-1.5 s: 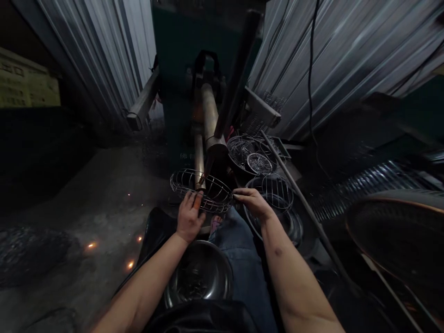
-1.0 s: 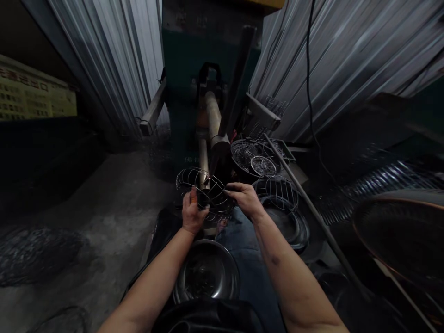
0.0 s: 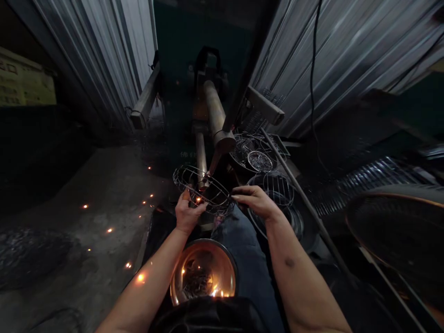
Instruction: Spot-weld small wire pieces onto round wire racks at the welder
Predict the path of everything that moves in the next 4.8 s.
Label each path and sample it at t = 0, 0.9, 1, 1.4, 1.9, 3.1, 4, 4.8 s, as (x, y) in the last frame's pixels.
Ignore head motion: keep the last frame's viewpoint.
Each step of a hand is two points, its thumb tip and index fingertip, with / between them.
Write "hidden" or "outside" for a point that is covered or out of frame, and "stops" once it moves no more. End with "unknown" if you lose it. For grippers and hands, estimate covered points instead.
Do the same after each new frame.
left hand: (205, 202)/(192, 184) (209, 198)/(198, 187) (209, 198)/(199, 189) (207, 196)/(198, 191) (208, 195)/(199, 192) (207, 195)/(199, 194) (201, 193)/(200, 194) (202, 194)/(201, 198)
right hand: (231, 196)/(228, 194) (219, 183)/(220, 181) (220, 182)/(221, 181) (224, 186)/(223, 184) (220, 179)/(219, 179) (221, 179)/(220, 180) stops

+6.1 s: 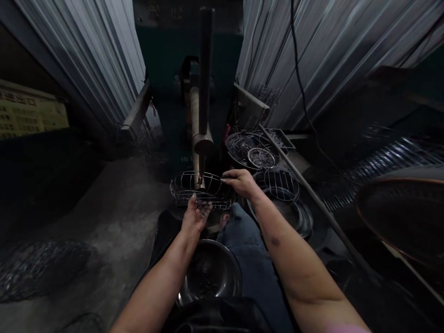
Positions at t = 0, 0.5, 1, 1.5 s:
left hand: (195, 195)/(199, 200) (201, 211)/(197, 197) (204, 207)/(194, 189) (202, 203)/(195, 186)
right hand: (220, 181)/(219, 179) (234, 195)/(232, 190) (226, 199)/(225, 194) (220, 192)/(221, 188)

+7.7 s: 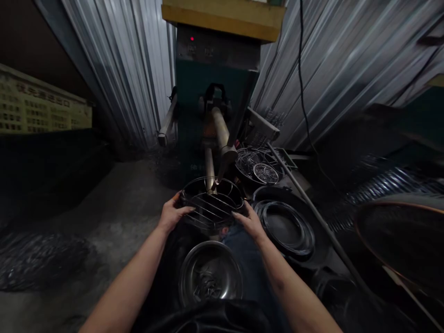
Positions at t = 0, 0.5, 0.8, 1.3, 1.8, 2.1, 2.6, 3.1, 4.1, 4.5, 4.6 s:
round wire rack: (212, 203) (213, 201) (213, 198) (203, 201) (204, 193) (206, 194) (201, 191) (206, 194) (210, 191) (209, 190) (208, 188)
small wire piece: hidden hidden hidden hidden hidden hidden hidden hidden (219, 269) (237, 254) (250, 243)
left hand: (193, 206)/(185, 192) (189, 193)/(181, 191) (194, 201)/(183, 193) (182, 202)/(176, 203) (184, 205)/(177, 205) (187, 203)/(180, 204) (186, 199)/(177, 201) (187, 201)/(179, 202) (193, 198)/(184, 199) stops
right hand: (233, 212)/(238, 201) (235, 203)/(241, 199) (235, 198)/(244, 195) (240, 229)/(245, 223) (215, 276)/(208, 272) (208, 280)/(206, 275) (210, 286)/(206, 282) (209, 283)/(203, 286) (217, 269)/(218, 265) (236, 250)/(236, 243) (247, 244)/(248, 237)

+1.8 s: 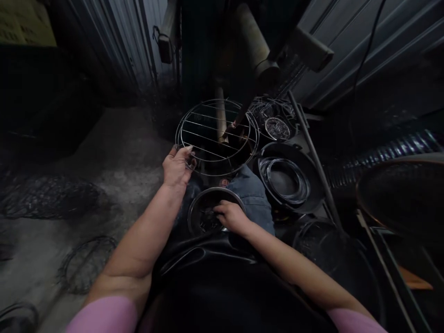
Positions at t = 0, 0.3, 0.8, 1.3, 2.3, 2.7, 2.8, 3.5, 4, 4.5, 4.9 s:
round wire rack: (217, 136) (219, 138) (213, 133) (220, 138) (224, 135) (222, 134) (220, 132) (220, 135) (220, 136) (220, 134) (218, 127)
small wire piece: hidden hidden hidden hidden (225, 210) (244, 198) (258, 190) (259, 190) (258, 190) (257, 191) (258, 196)
left hand: (194, 147)/(184, 148) (197, 146)/(187, 148) (195, 141)/(184, 144) (196, 144)/(186, 146) (204, 141)/(192, 143) (204, 140)/(193, 143) (202, 139)/(191, 142) (202, 142)/(193, 144) (201, 143)/(192, 146) (201, 140)/(189, 141) (197, 134)/(185, 134)
right hand: (220, 215)/(212, 212) (212, 218)/(211, 215) (215, 222)/(210, 219) (214, 220)/(208, 222) (223, 209)/(224, 207) (245, 195)/(244, 190) (256, 191)/(255, 186) (257, 185)/(265, 189) (257, 188)/(261, 189) (258, 188)/(257, 189) (258, 194)/(256, 194)

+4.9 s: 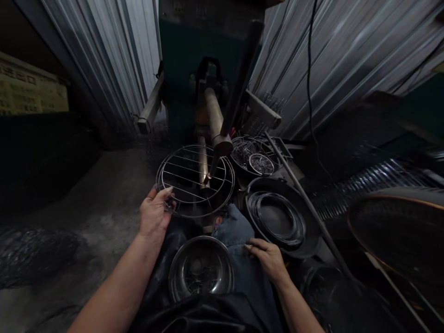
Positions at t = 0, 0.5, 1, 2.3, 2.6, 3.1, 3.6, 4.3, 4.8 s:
round wire rack: (196, 179) (206, 173) (200, 170) (202, 167) (203, 167) (202, 167) (202, 166) (201, 165) (198, 166)
small wire piece: (246, 246) (228, 217) (207, 193) (208, 191) (208, 190) (208, 184) (209, 184) hidden hidden
left hand: (175, 189)/(165, 188) (185, 178)/(173, 178) (186, 176)/(175, 177) (188, 173)/(179, 173) (189, 172)/(179, 171) (188, 168)/(177, 171) (187, 167)/(176, 168) (184, 165)/(173, 163) (183, 169)/(169, 167)
right hand: (246, 245)/(245, 243) (228, 219)/(227, 220) (204, 192)/(204, 192) (208, 193)/(208, 193) (209, 192)/(208, 192) (207, 186)/(208, 185) (212, 185)/(212, 186) (209, 264)/(207, 271) (210, 271)/(206, 276)

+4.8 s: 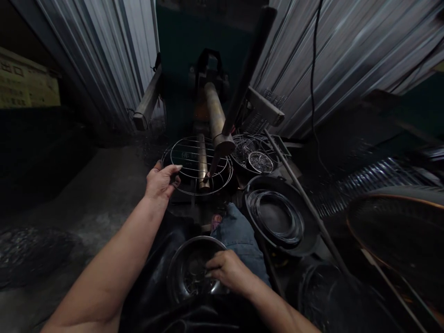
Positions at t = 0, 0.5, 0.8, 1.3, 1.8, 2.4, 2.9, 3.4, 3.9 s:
small wire piece: (206, 273) (209, 188) (208, 188) (208, 184) (208, 182) (208, 187) (215, 188) (209, 184) (209, 184)
right hand: (209, 272)/(205, 278) (209, 189)/(207, 187) (209, 190)/(207, 188) (208, 185)/(207, 186) (209, 183)/(206, 182) (209, 189)/(207, 186) (219, 190)/(216, 186) (212, 190)/(207, 185) (212, 190)/(207, 184)

